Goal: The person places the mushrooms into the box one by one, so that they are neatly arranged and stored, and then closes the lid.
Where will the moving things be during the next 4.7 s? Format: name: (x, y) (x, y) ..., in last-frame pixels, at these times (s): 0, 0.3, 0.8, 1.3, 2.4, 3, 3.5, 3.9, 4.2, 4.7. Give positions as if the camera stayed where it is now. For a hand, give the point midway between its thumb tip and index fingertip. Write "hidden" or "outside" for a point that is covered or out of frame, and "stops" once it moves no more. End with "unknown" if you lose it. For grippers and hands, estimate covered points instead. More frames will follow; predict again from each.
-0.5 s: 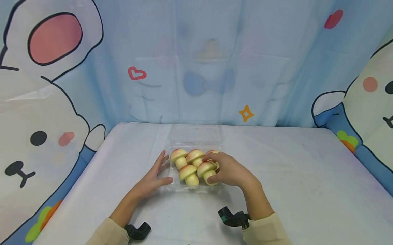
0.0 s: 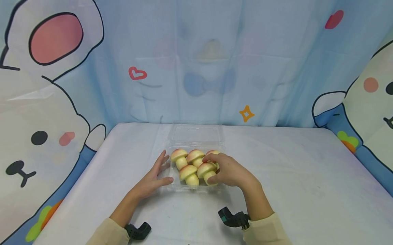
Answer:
right hand: (218, 172) (218, 172) (218, 169) (219, 169) (219, 170) (222, 165) (231, 144) (232, 143) (235, 142) (237, 144)

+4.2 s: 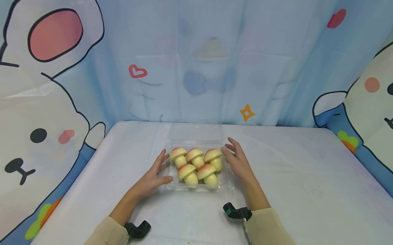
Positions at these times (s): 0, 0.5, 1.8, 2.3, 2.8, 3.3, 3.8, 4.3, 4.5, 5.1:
left hand: (181, 161) (181, 160) (181, 161) (181, 161) (181, 161) (181, 161) (181, 161) (181, 161) (179, 160) (169, 160)
right hand: (236, 141) (237, 143) (236, 145) (238, 143) (238, 144) (240, 144) (240, 149) (238, 159) (239, 162) (241, 167)

